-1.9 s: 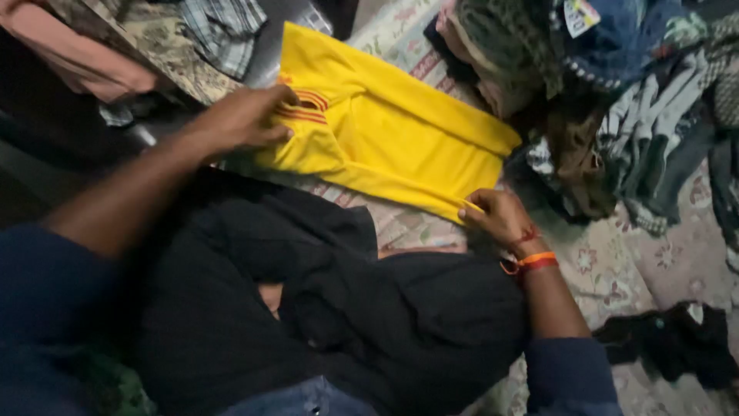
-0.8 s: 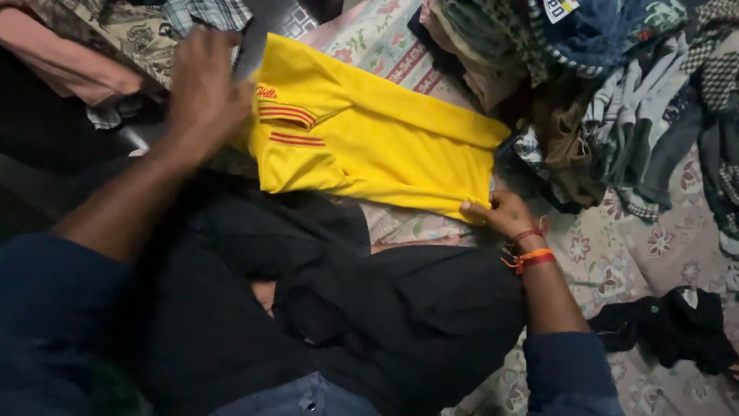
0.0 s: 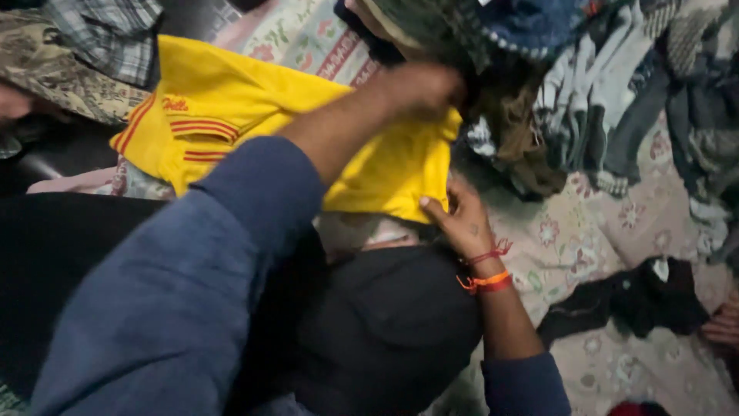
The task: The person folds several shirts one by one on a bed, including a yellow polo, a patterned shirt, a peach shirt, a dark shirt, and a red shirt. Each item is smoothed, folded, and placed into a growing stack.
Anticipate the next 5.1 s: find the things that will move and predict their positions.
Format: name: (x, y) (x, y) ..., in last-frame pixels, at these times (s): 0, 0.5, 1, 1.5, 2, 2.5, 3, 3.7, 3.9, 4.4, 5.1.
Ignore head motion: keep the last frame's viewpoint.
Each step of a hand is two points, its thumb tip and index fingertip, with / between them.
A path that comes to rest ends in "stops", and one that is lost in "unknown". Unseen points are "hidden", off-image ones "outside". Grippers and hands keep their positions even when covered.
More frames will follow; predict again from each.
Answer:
yellow polo shirt: (289, 106) (259, 101) (265, 105) (341, 170) (272, 150) (258, 144) (285, 183) (293, 187) (295, 177) (298, 163) (300, 178)
left hand: (439, 120)/(444, 112) (421, 110)/(424, 95) (406, 123)/(411, 122) (435, 108)/(444, 107) (213, 122)/(242, 98) (199, 103)/(254, 100) (214, 109)/(231, 119) (309, 120)/(303, 79) (304, 99)/(280, 94) (257, 86)/(257, 96) (305, 119)/(297, 99)
right hand: (421, 201)/(426, 188) (358, 210)/(378, 169) (382, 202)/(402, 183) (418, 212)/(432, 187) (236, 223)/(230, 173) (240, 221)/(222, 178) (364, 191)/(352, 159) (328, 132)/(327, 96) (331, 123)/(349, 128) (377, 117)/(370, 128) (345, 141)/(349, 122)

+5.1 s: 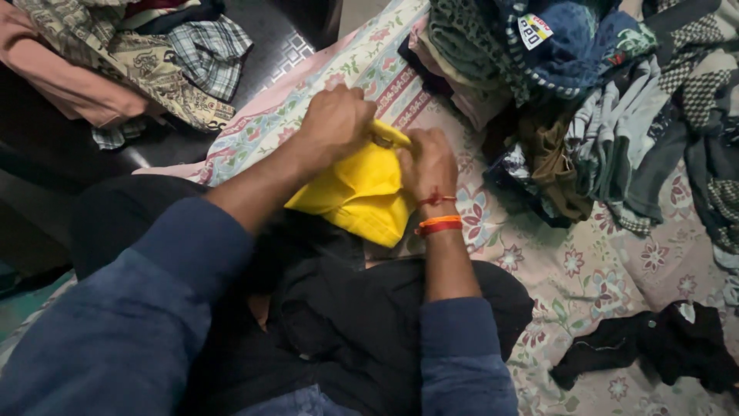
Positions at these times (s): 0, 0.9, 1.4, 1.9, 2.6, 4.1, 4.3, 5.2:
yellow polo shirt: (360, 179) (364, 175) (357, 165) (363, 162) (368, 160) (371, 158) (371, 162) (383, 172)
left hand: (371, 129)/(366, 111) (350, 122)/(335, 87) (341, 172)/(351, 155) (346, 195)/(347, 188) (353, 188)/(352, 182) (355, 189)/(355, 183) stops
right hand: (404, 149)/(410, 133) (428, 157)/(440, 126) (375, 183)/(380, 162) (353, 191)/(362, 192) (365, 194)/(369, 191) (367, 193)/(363, 192) (370, 195)/(370, 187) (363, 196)/(361, 197)

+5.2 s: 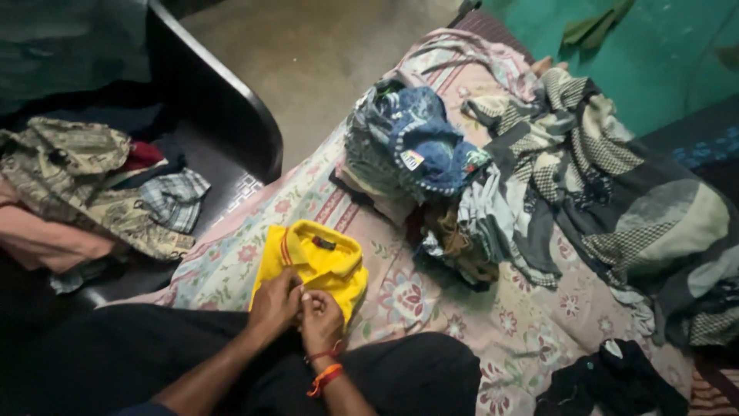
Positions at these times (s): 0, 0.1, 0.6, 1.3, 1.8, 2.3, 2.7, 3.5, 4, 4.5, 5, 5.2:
yellow polo shirt: (314, 268) (311, 268) (302, 258) (304, 266) (376, 217) (428, 160) (407, 155) stops
cream Om-patterned shirt: (83, 185) (83, 185) (83, 185) (83, 185) (83, 185) (83, 185) (83, 185) (191, 196) (305, 280) (298, 277) (312, 271) (319, 262)
left hand: (299, 286)/(295, 282) (300, 286)/(295, 280) (296, 268)/(285, 255) (280, 255)/(264, 243) (331, 196)/(339, 184) (384, 141)/(384, 108) (226, 235)/(226, 220) (190, 209)/(189, 190) (261, 290)/(263, 251) (271, 274)/(272, 263) (287, 257)/(289, 228) (282, 235)/(282, 224)
right hand: (305, 295)/(304, 297) (306, 295)/(305, 298) (326, 273)/(335, 267) (342, 271)/(350, 266) (416, 226)/(416, 213) (450, 180)/(469, 169) (368, 272)/(375, 251) (288, 295)/(302, 248) (391, 298)/(383, 273) (339, 280)/(331, 275) (421, 258)/(411, 244) (426, 241)/(421, 231)

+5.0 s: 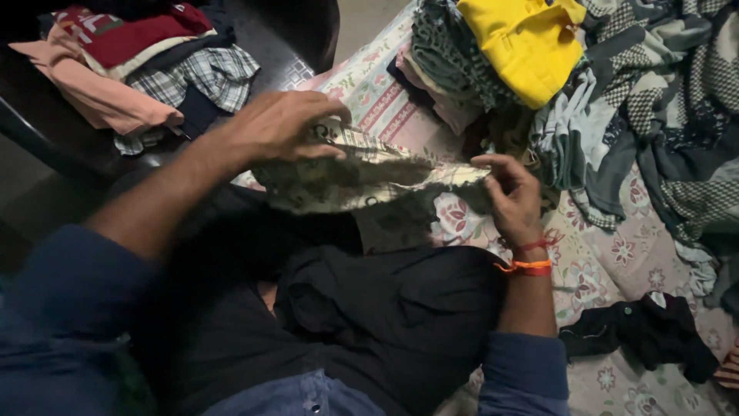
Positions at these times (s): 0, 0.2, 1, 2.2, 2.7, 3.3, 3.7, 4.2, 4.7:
cream Om-patterned shirt: (364, 173) (372, 165) (360, 123) (291, 150) (389, 103) (361, 112) (340, 172) (352, 154) (350, 154)
left hand: (337, 153)/(342, 121) (333, 130)/(334, 117) (274, 65)/(295, 79) (224, 178)/(217, 162) unknown
right hand: (487, 181)/(478, 163) (497, 161)/(493, 149) (472, 138)/(474, 125) (352, 233)/(346, 221) (549, 122)/(546, 112) (509, 227)/(513, 214) (408, 263)/(403, 257) (413, 220)/(418, 213) (415, 209)/(429, 178)

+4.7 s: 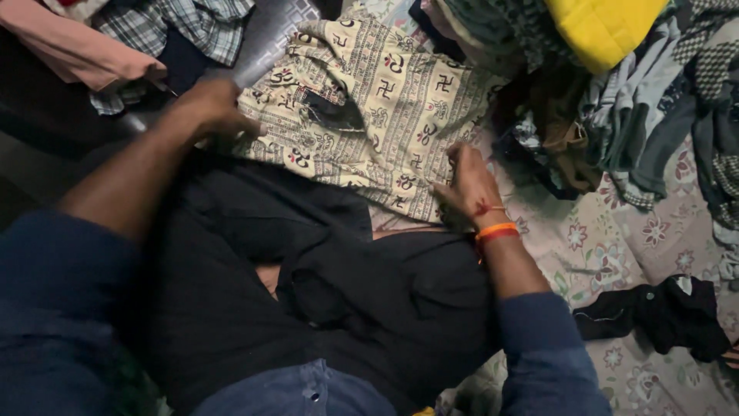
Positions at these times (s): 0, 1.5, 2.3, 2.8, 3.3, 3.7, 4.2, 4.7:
cream Om-patterned shirt: (364, 121) (367, 101) (367, 103) (359, 122) (358, 125) (355, 123) (352, 126) (331, 127)
left hand: (259, 132)/(236, 118) outside outside (279, 51)/(296, 47) (309, 53)/(309, 2) (386, 207)/(411, 187) (454, 217)/(447, 200) (363, 194)/(357, 168)
right hand: (433, 185)/(452, 151) (477, 102)/(489, 84) (483, 112)/(480, 87) (470, 142)/(468, 123) (474, 124)/(487, 114) (468, 122)/(479, 109) (468, 118)/(477, 100) (424, 81)/(430, 76)

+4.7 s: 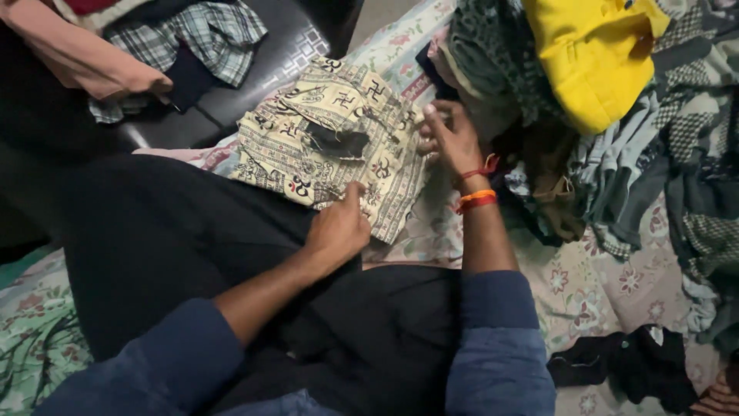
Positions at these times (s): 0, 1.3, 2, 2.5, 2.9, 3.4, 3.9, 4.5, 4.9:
cream Om-patterned shirt: (335, 148) (376, 158) (342, 162) (384, 117) (392, 125) (393, 137) (440, 155) outside (631, 74)
left hand: (360, 217)/(357, 191) (407, 228)/(413, 199) (332, 194)/(289, 153) (326, 172)/(317, 147) (351, 209)/(352, 181) (347, 155)/(319, 123) (367, 166)/(362, 142) (685, 8)/outside outside
right hand: (429, 115)/(435, 110) (457, 144)/(477, 120) (380, 125)/(378, 73) (452, 114)/(448, 87) (468, 142)/(475, 121) (436, 129)/(440, 124) (489, 148)/(493, 126) (735, 159)/outside (625, 150)/(659, 150)

